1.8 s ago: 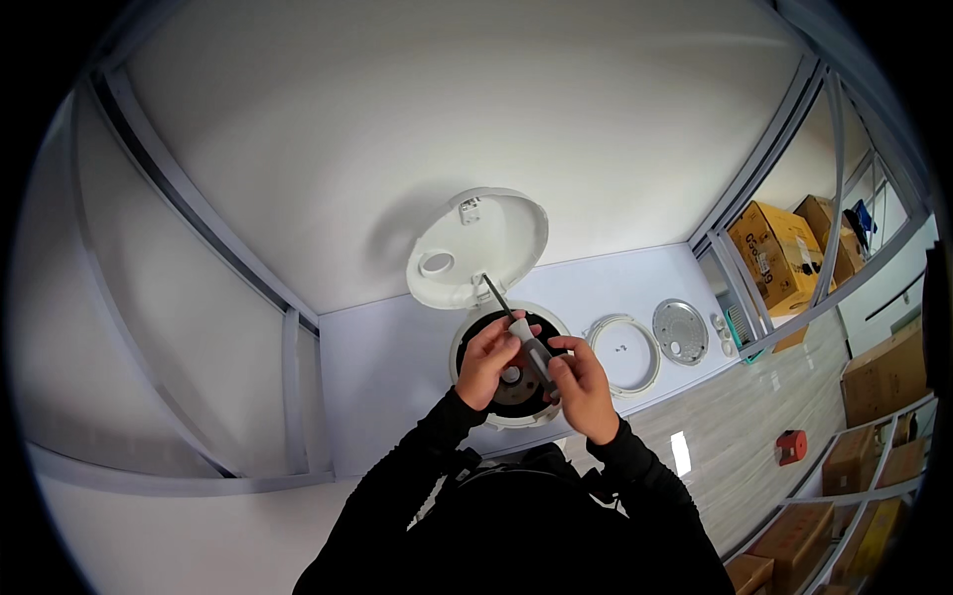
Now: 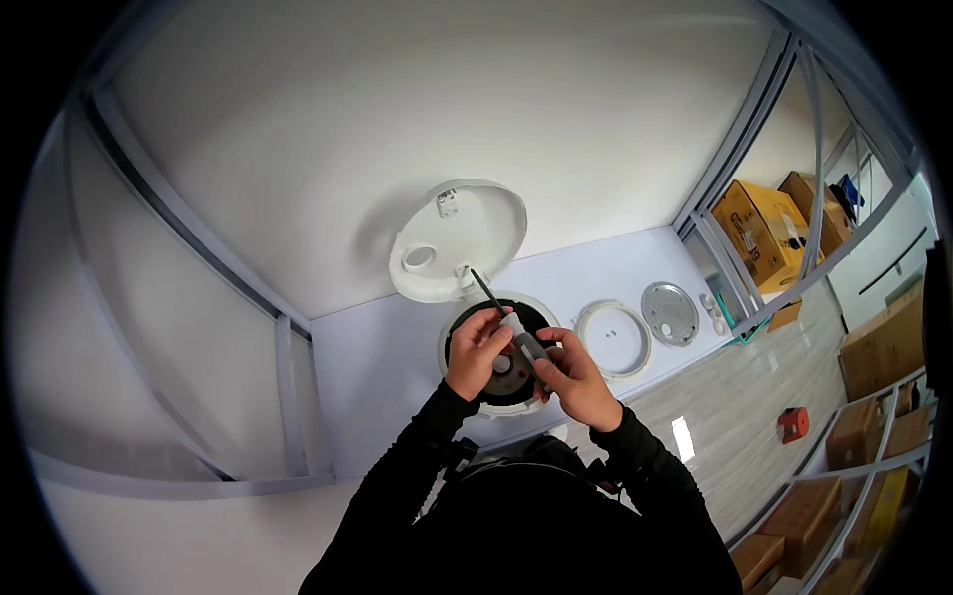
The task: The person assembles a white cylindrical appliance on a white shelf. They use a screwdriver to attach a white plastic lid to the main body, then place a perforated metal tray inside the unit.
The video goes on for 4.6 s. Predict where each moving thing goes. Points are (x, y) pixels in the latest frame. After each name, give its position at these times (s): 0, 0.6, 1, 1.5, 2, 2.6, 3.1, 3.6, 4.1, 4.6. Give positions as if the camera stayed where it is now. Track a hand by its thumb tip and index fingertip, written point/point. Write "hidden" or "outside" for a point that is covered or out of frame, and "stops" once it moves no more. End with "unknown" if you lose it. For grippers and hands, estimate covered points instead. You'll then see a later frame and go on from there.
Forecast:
gray and white screwdriver: (512, 324) (635, 300) (691, 307) (709, 310) (701, 304) (674, 315) (677, 317) (666, 317) (565, 306) (506, 324)
small metal screw: hidden hidden hidden hidden (600, 327) (622, 295) (627, 301) (618, 296) (503, 264) (459, 275)
left hand: (505, 328)/(508, 310) (585, 354)/(585, 330) (617, 341)/(615, 330) (597, 336)/(594, 334) (606, 320)/(603, 320) (618, 296)/(617, 295) (623, 298)/(624, 300) (613, 295)/(615, 290) (528, 307)/(528, 302) (502, 324)/(508, 317)
right hand: (535, 367)/(536, 335) (635, 334)/(642, 313) (698, 335)/(699, 317) (719, 333)/(717, 317) (711, 327)/(708, 310) (689, 334)/(683, 316) (692, 334)/(686, 315) (686, 340)/(675, 307) (588, 342)/(581, 308) (527, 365)/(522, 329)

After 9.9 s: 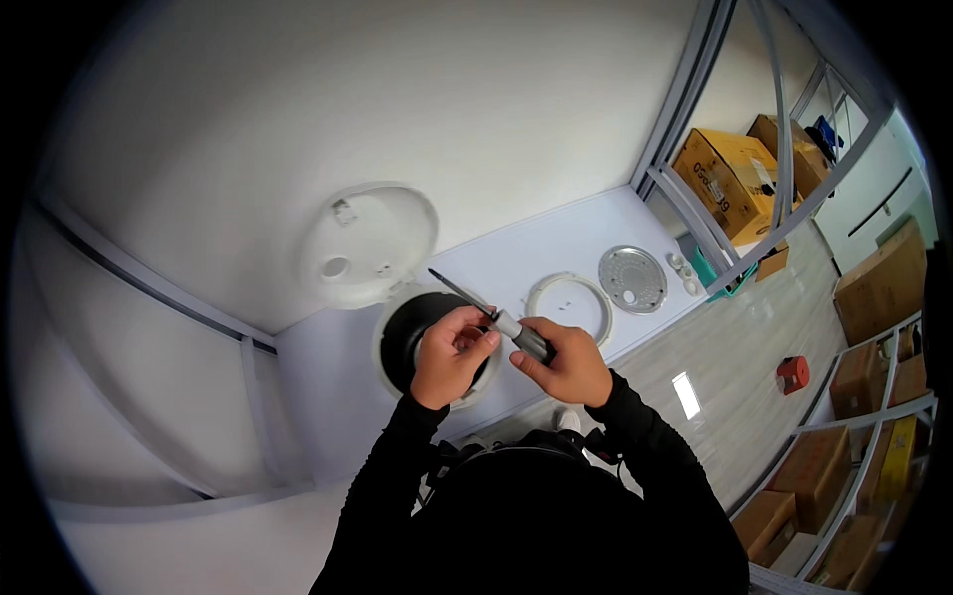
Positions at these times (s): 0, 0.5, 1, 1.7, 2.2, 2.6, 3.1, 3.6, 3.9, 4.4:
gray and white screwdriver: (503, 323) (654, 282) (670, 280) (671, 274) (664, 279) (669, 281) (678, 286) (679, 292) (680, 301) (652, 311)
small metal screw: hidden hidden hidden (576, 288) (602, 260) (604, 265) (620, 285) (631, 288) (630, 302) (605, 295)
left hand: (497, 336)/(494, 312) (567, 312)/(562, 304) (553, 310)/(551, 312) (582, 286)/(577, 286) (605, 268)/(606, 266) (597, 265)/(603, 266) (616, 286)/(616, 284) (628, 292)/(626, 286) (628, 306)/(627, 300) (602, 298)/(604, 287)
right hand: (518, 359)/(524, 327) (666, 315)/(664, 294) (682, 308)/(678, 288) (687, 300)/(678, 279) (682, 291)/(672, 278) (685, 291)/(677, 278) (695, 296)/(687, 274) (695, 300)/(685, 289) (697, 307)/(687, 296) (674, 314)/(655, 310)

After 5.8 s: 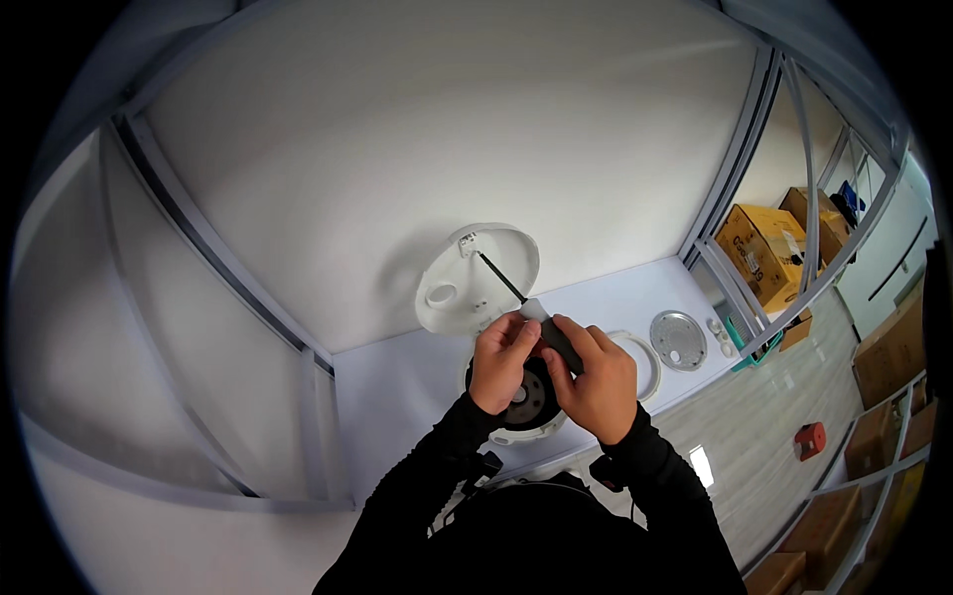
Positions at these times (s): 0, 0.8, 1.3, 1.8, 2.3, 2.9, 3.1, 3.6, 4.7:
gray and white screwdriver: (533, 311) (525, 302) stops
left hand: (531, 321)/(539, 321) (521, 316)/(532, 299) (511, 310)/(525, 295) (509, 310)/(525, 286) (509, 306)/(523, 283) (510, 313)/(519, 285) (511, 313)/(520, 286) (512, 310)/(518, 285) (517, 307)/(526, 287)

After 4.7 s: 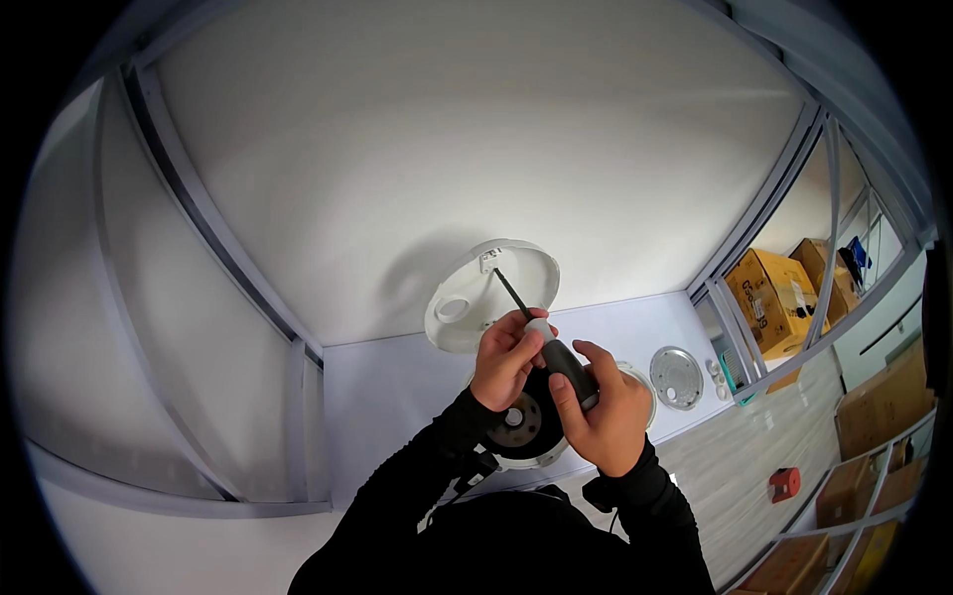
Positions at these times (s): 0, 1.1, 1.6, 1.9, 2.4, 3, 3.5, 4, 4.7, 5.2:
gray and white screwdriver: (538, 327) (633, 358) (706, 377) (718, 388) (720, 398) (713, 405) (704, 406) (706, 408) (712, 401) (705, 397)
small metal screw: hidden hidden hidden hidden hidden hidden (630, 389) (645, 397) (660, 387) (663, 377)
left hand: (531, 333)/(542, 312) (622, 366)/(615, 336) (624, 399)/(614, 382) (602, 392)/(596, 380) (601, 390)/(597, 391) (595, 395)/(587, 397) (630, 391)/(626, 390) (640, 396)/(636, 387) (655, 388)/(654, 378) (658, 377)/(657, 373)
right hand: (557, 382)/(578, 356) (656, 401)/(664, 362) (722, 399)/(721, 379) (733, 406)/(731, 386) (734, 414)/(732, 394) (728, 420)/(726, 398) (720, 421)/(718, 400) (721, 423)/(718, 402) (724, 416)/(726, 395) (718, 414)/(717, 392)

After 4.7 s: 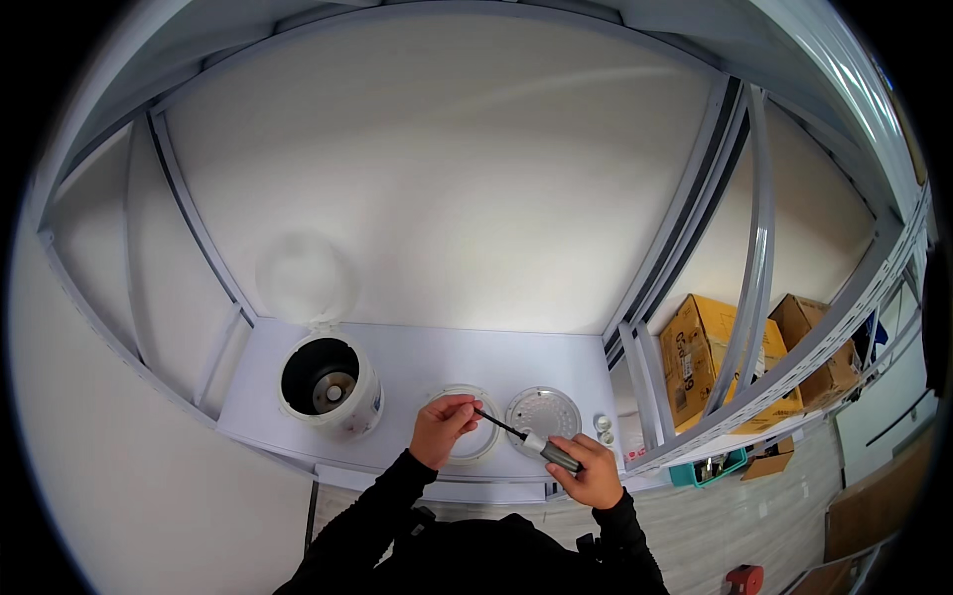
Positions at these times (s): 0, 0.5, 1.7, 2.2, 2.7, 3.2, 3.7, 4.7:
gray and white screwdriver: (533, 442) (516, 431) (325, 322) (317, 309) (313, 307) (309, 301) (301, 297) (300, 297)
small metal screw: (475, 409) (460, 392) (295, 270) (293, 260) (290, 260) (284, 257) stops
left hand: (466, 407)/(471, 398) (449, 388)/(457, 387) (324, 328)/(345, 323) (319, 316)/(341, 311) (316, 314)/(337, 309) (315, 309)/(336, 304) (305, 310)/(326, 296) (303, 304)/(327, 290)
right hand: (552, 466)/(555, 439) (532, 457)/(534, 430) (321, 358)/(331, 329) (308, 348)/(316, 318) (301, 343)/(312, 315) (295, 348)/(297, 306) (278, 338)/(298, 310) (282, 335)/(296, 312)

